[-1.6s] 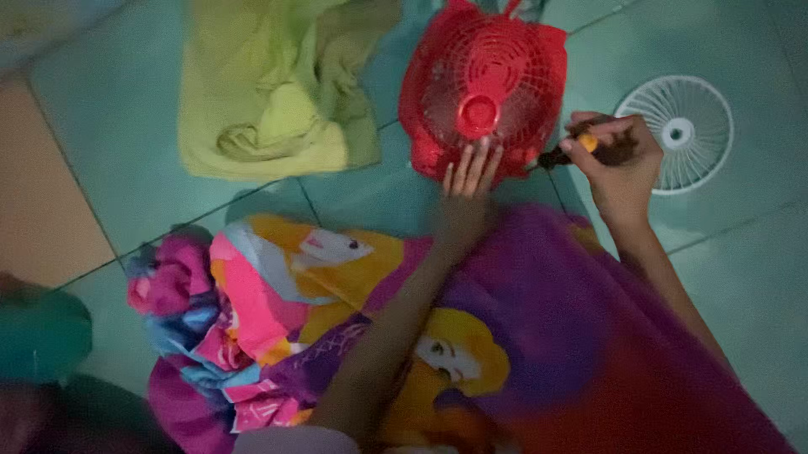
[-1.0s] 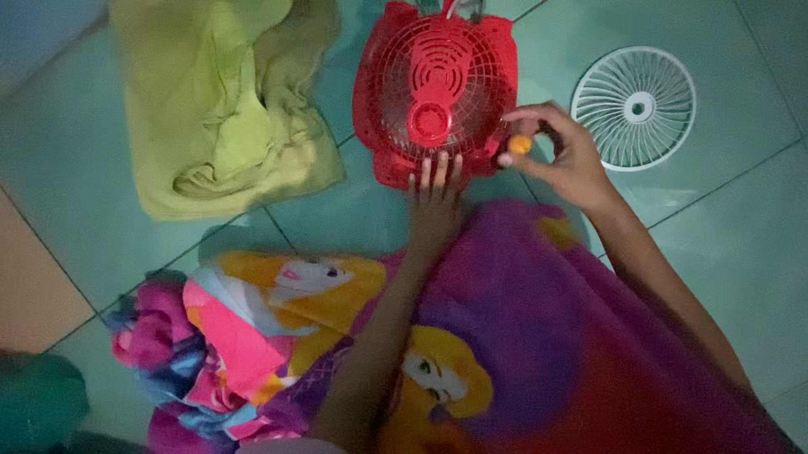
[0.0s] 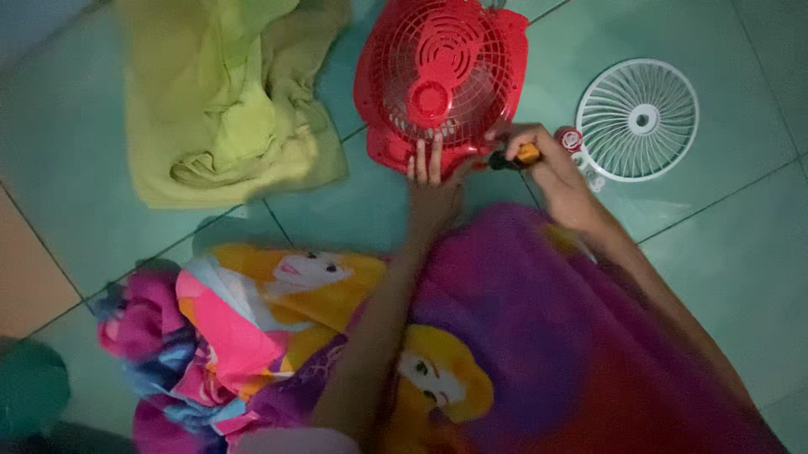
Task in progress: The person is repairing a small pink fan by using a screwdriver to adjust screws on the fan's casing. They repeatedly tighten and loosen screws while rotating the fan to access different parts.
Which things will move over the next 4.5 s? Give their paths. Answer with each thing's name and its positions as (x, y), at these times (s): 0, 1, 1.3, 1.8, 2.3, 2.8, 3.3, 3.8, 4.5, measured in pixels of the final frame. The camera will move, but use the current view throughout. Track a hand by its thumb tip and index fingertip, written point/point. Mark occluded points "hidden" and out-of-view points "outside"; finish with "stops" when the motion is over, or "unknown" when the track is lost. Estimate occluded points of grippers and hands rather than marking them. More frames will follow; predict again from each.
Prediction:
left hand: (456, 176)/(470, 152) (463, 182)/(472, 157) (459, 163)/(455, 138) (460, 80)/(448, 35) (461, 86)/(451, 39) (464, 91)/(450, 42) (472, 91)/(448, 40) (464, 88)/(457, 40) (489, 65)/(464, 2)
right hand: (519, 171)/(510, 155) (512, 149)/(515, 141) (501, 150)/(514, 134) (526, 186)/(510, 161) (504, 181)/(511, 144) (515, 155)/(533, 131) (504, 158)/(523, 130) (505, 160)/(522, 125) (522, 136)/(543, 138)

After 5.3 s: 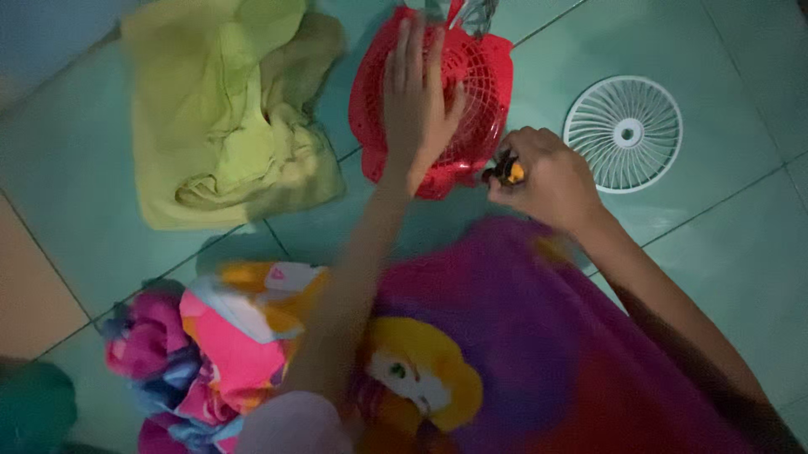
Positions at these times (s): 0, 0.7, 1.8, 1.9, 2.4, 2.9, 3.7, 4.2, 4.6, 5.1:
black and yellow screwdriver: (501, 172) (483, 197) (490, 161) (486, 160) (494, 157) (494, 161) (484, 164) (483, 158) (486, 159) (499, 163)
left hand: (457, 80)/(436, 35) (451, 117)/(427, 75) (450, 99)/(412, 51) (443, 125)/(422, 86) (453, 196)/(437, 208) (466, 190)/(467, 173) stops
right hand: (494, 185)/(506, 158) (475, 222)/(474, 197) (471, 166)/(481, 158) (468, 162)/(474, 150) (484, 159)/(495, 150) (496, 171)/(491, 153) (479, 168)/(503, 140) (474, 170)/(484, 134) (479, 174)/(497, 147) (502, 181)/(494, 142)

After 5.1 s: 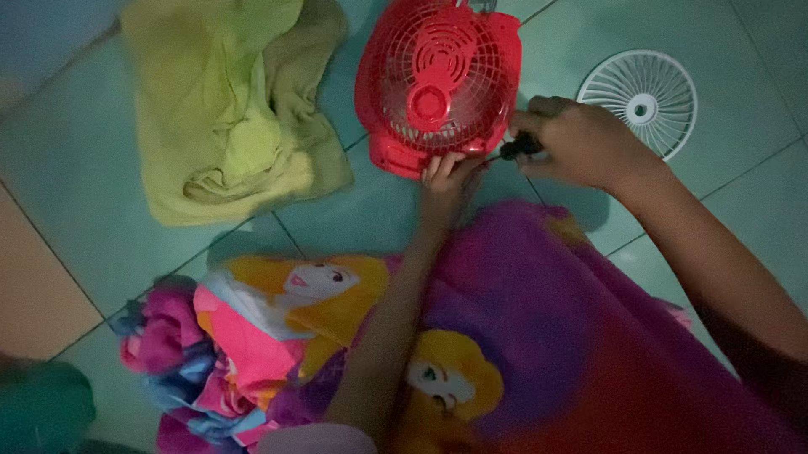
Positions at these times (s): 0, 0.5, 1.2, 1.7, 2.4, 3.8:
black and yellow screwdriver: (515, 149) (576, 138) (536, 158) stops
tiny metal screw: hidden hidden (493, 173) (518, 192) (609, 154) hidden
left hand: (482, 174)/(478, 157) (482, 172)/(474, 167) (484, 177)/(483, 168) (514, 200)/(511, 193) (493, 169)/(494, 161) (399, 189)/(392, 170)
right hand: (518, 168)/(509, 127) (579, 154)/(602, 135) (523, 178)/(551, 143) (529, 195)/(520, 190) (623, 150)/(625, 147) (559, 133)/(563, 120)

